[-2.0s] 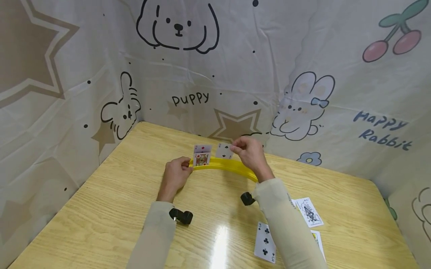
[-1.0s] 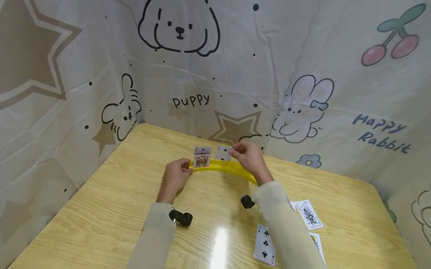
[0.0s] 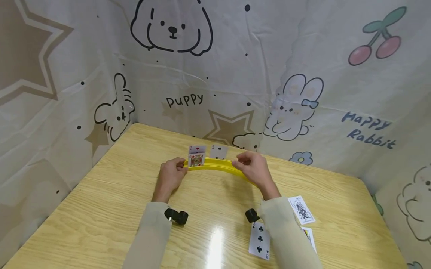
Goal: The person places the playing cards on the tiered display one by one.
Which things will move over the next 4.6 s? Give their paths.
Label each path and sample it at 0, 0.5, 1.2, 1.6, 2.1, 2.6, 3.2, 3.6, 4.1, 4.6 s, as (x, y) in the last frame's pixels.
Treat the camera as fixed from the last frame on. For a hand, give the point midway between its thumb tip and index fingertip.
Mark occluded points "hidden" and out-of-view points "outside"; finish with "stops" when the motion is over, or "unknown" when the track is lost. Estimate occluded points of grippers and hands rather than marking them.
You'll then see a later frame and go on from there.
right hand: (233, 160) (239, 170) (246, 183) (249, 192) (254, 200) (257, 208) (262, 217) (264, 223) (264, 226) (264, 227)

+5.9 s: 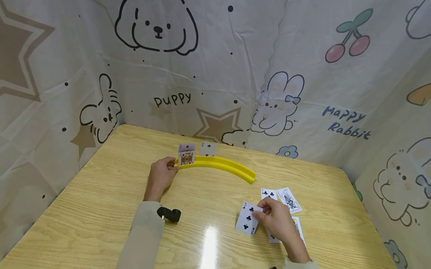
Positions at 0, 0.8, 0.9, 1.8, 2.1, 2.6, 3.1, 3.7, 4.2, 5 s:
three of clubs playing card: (249, 218) (247, 205) (246, 204) (240, 188) (237, 185) (234, 180) (229, 176) (221, 168) (215, 164) (209, 158)
right hand: (254, 209) (252, 200) (251, 199) (244, 185) (243, 182) (239, 178) (234, 173) (226, 165) (219, 161) (214, 155)

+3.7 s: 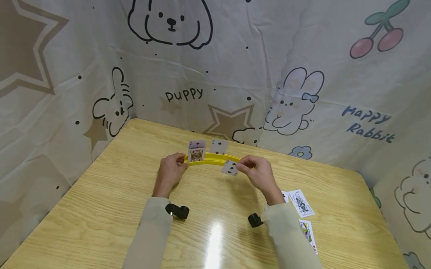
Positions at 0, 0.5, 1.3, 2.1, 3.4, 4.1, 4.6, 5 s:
three of clubs playing card: (231, 167) (225, 163) (219, 156) stops
right hand: (237, 165) (230, 159) (224, 153) (221, 153) (240, 162) (260, 172) (270, 179) (276, 185)

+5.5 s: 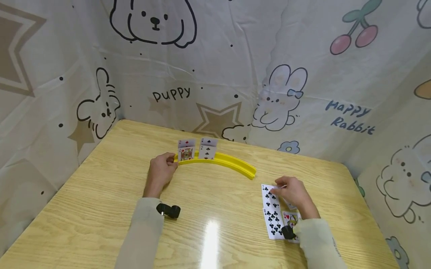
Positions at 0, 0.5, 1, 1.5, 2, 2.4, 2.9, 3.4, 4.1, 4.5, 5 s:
seven of clubs playing card: (271, 197) (271, 197) (270, 197) (271, 197) (272, 195) (271, 192) (269, 187) (261, 181) (248, 172) (243, 168) (237, 162)
right hand: (271, 184) (271, 187) (271, 189) (271, 188) (273, 185) (273, 181) (272, 178) (265, 173) (254, 165) (250, 162) (244, 156)

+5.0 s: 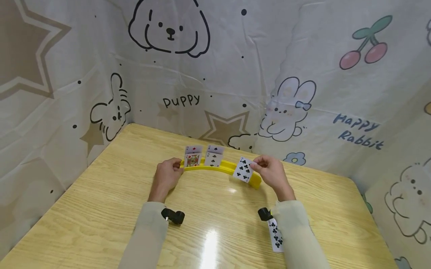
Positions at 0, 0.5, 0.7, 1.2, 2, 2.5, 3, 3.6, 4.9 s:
seven of clubs playing card: (244, 170) (238, 162) (237, 159) stops
right hand: (251, 164) (244, 157) (243, 155) (242, 152) (239, 154) (242, 156) (255, 168) (263, 185) (272, 210)

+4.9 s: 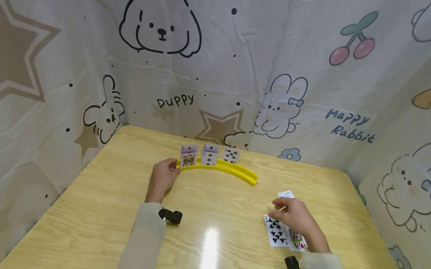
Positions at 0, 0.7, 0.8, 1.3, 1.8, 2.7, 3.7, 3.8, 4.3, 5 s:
ten of clubs playing card: (277, 231) (277, 231) (277, 231) (277, 231) (276, 231) (276, 231) (268, 214) (267, 212) (260, 202) (250, 187)
right hand: (268, 206) (273, 216) (273, 217) (274, 219) (274, 219) (274, 217) (269, 200) (268, 199) (264, 191) (256, 180)

